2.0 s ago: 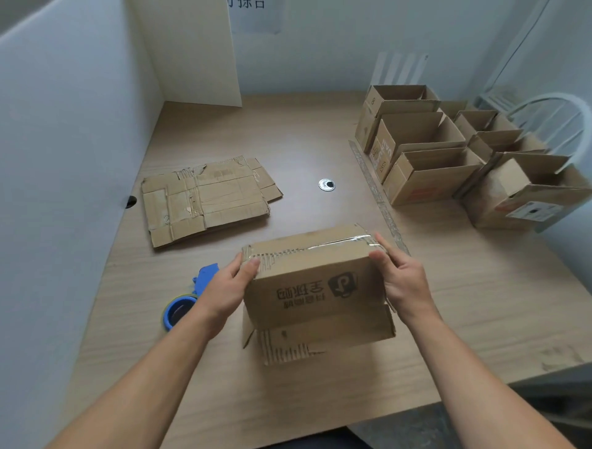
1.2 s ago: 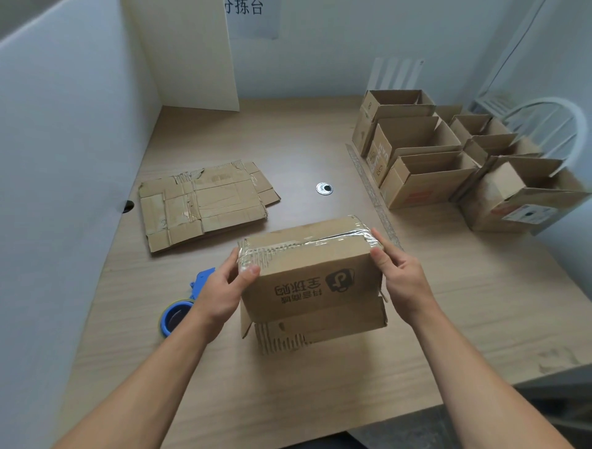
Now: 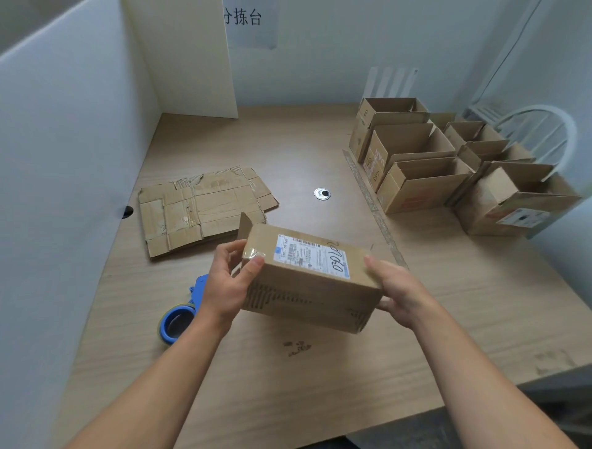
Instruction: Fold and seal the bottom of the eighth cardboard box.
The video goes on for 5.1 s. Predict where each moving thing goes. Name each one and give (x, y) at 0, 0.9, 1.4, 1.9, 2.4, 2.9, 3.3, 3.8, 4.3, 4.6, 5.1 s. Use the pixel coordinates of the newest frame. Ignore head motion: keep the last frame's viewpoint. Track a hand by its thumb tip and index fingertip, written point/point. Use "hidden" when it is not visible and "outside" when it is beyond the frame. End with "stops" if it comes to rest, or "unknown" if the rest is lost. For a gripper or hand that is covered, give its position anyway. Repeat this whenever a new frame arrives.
cardboard box with printed logo and shipping label: (310, 275) (304, 291) (311, 291) (305, 296) (299, 292) (297, 292) (293, 291) (302, 287) (342, 270) (376, 258) (424, 233)
left hand: (266, 257)/(250, 243) (258, 300)/(238, 260) (270, 321)/(267, 319) (266, 313)/(265, 281) (260, 305)/(248, 274) (253, 317)/(228, 268) (250, 319)/(245, 289) (260, 310)/(252, 282) (304, 276)/(292, 251) (349, 265)/(344, 241) (420, 244)/(423, 228)
right hand: (363, 258)/(355, 264) (365, 285)/(367, 273) (368, 264)/(365, 257) (354, 255)/(348, 258) (352, 249)/(347, 247) (379, 279)/(366, 270) (360, 291)/(349, 277) (337, 325)/(346, 297) (377, 299)/(407, 264) (428, 276)/(446, 257) (475, 250)/(489, 232)

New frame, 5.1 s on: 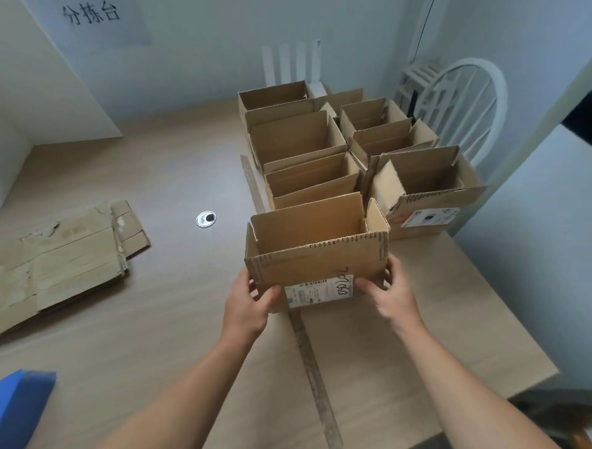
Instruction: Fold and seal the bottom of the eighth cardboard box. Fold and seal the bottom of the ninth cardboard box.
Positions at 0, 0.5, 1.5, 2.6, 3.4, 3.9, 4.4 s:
cardboard box with printed logo and shipping label: (317, 253) (329, 234) (345, 226) stops
small cardboard box: (60, 259) (60, 259) (60, 259) (57, 264) (82, 264) (96, 352) (102, 377)
left hand: (276, 289)/(271, 270) (298, 266)/(285, 248) (234, 287)/(227, 267) outside (20, 289)/(3, 260) (27, 408)/(5, 352) (39, 405)/outside
right hand: (355, 280)/(374, 252) (365, 252)/(382, 234) (285, 290)/(285, 277) (73, 263)/(91, 250) (91, 254)/(103, 240) (123, 360)/(116, 329) (120, 371)/(132, 320)

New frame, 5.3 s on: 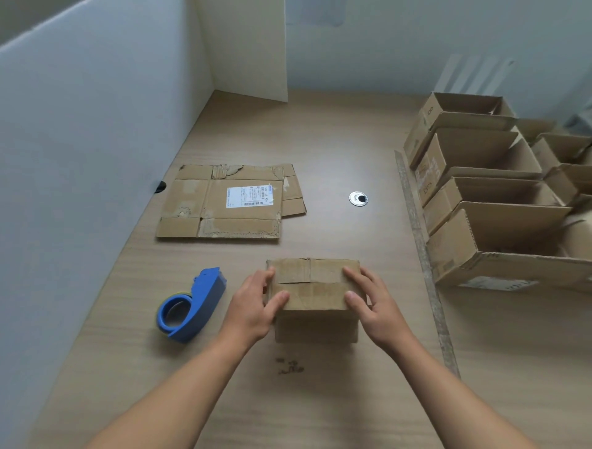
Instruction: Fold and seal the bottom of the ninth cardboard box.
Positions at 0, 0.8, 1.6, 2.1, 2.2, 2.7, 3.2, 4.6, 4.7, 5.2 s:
small cardboard box: (314, 298) (314, 280) (328, 268) (334, 265) (338, 262) (332, 269) (326, 289) (303, 293) (306, 294) (307, 302)
left hand: (286, 290)/(275, 269) (275, 273)/(258, 232) (275, 269)/(264, 249) (285, 288)/(272, 229) (284, 276)/(272, 222) (281, 284)/(300, 234) (269, 253)/(271, 218) (271, 304)/(269, 263) (271, 308)/(265, 261) (277, 287)/(249, 237)
right hand: (345, 292)/(343, 268) (334, 292)/(354, 238) (368, 269)/(368, 247) (377, 278)/(388, 244) (378, 274)/(381, 251) (385, 269)/(381, 254) (380, 269)/(392, 245) (335, 283)/(338, 260) (336, 283)/(341, 259) (347, 267)/(336, 264)

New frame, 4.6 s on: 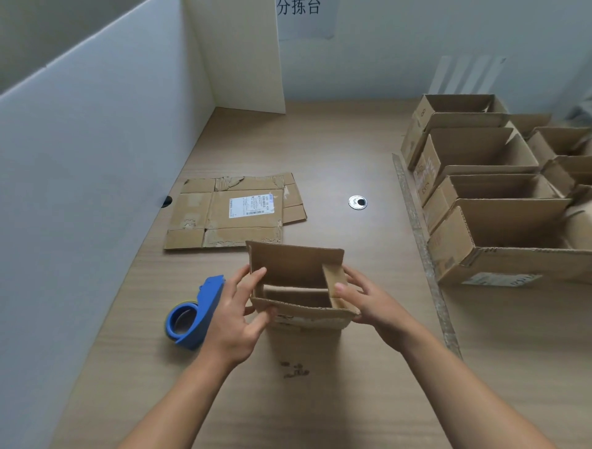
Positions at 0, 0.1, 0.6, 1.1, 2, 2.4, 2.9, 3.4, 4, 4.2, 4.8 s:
small cardboard box: (300, 294) (303, 296) (304, 303) (304, 301) (309, 330) (287, 331) (284, 329) (281, 330) (299, 344) (304, 346) (298, 342)
blue tape dispenser: (196, 314) (196, 314) (196, 314) (196, 314) (196, 314) (196, 314) (184, 307) (191, 296) (265, 316) (272, 320) (266, 314)
left hand: (272, 308)/(266, 267) (272, 312)/(263, 266) (277, 291)/(247, 244) (276, 288)/(268, 272) (279, 314)/(270, 297) (250, 308)/(243, 289) (215, 314)/(203, 283) (209, 308)/(210, 270) (246, 338)/(269, 315) (244, 332)/(275, 323) (245, 332)/(277, 320)
right hand: (333, 284)/(335, 262) (334, 284)/(339, 261) (343, 268)/(333, 266) (335, 284)/(330, 269) (330, 309)/(329, 301) (298, 337)/(299, 315) (296, 334)/(289, 301) (293, 318)/(291, 310) (293, 316)/(280, 300) (300, 306)/(289, 281) (296, 314)/(293, 308)

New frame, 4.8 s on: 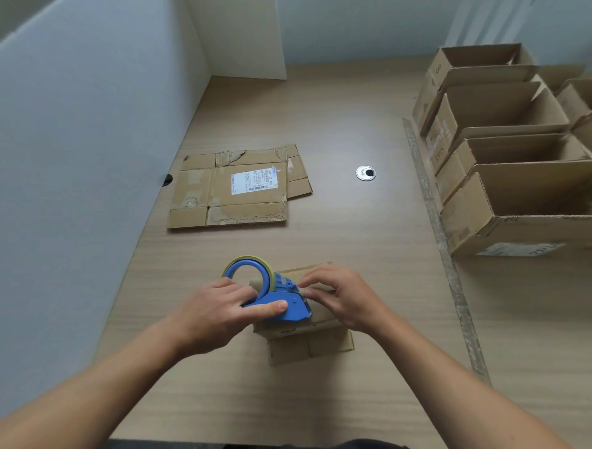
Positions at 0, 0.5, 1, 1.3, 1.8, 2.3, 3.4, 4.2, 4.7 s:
blue tape dispenser: (268, 293) (267, 292) (271, 290) (269, 295) (268, 301) (283, 300) (278, 299) (223, 323) (223, 323)
left hand: (251, 310)/(283, 297) (249, 309)/(284, 291) (256, 313)/(285, 283) (253, 311)/(281, 269) (268, 297)/(292, 269) (284, 295)/(307, 271) (276, 296)/(304, 273) (222, 318)/(256, 294) (224, 319)/(256, 293)
right hand: (302, 291)/(299, 285) (305, 291)/(297, 280) (303, 275)/(308, 277) (320, 271)/(325, 276) (342, 273)/(348, 282) (364, 285)/(367, 292) (327, 316)/(314, 261) (309, 309)/(310, 259) (315, 284)/(311, 263)

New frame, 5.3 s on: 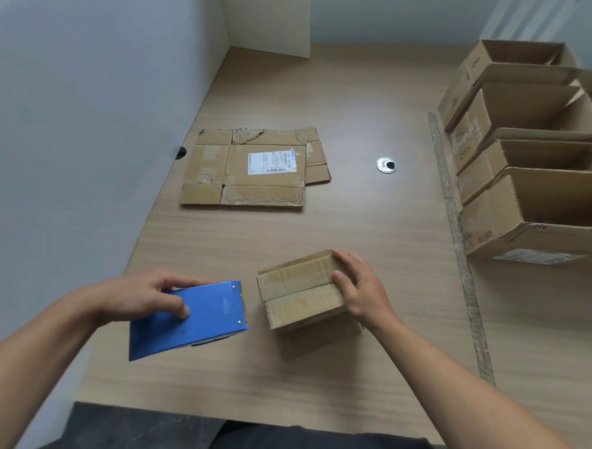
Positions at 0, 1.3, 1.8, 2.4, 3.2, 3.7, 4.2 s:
small cardboard box: (310, 302) (307, 300) (299, 303) (310, 263) (308, 264) (316, 257) (316, 257)
blue tape dispenser: (190, 318) (234, 319) (204, 322) (206, 305) (236, 287) (255, 283) (270, 284)
left hand: (186, 315)/(221, 289) (238, 302)/(238, 305) (202, 311)/(221, 290) (199, 296)/(215, 264) (229, 307)/(248, 260) (249, 305)/(273, 277) (257, 306)/(282, 270)
right hand: (333, 273)/(331, 251) (334, 271)/(333, 250) (284, 274)/(289, 251) (292, 306)/(288, 280) (307, 282)/(301, 261) (303, 271)/(295, 269) (309, 266)/(307, 272)

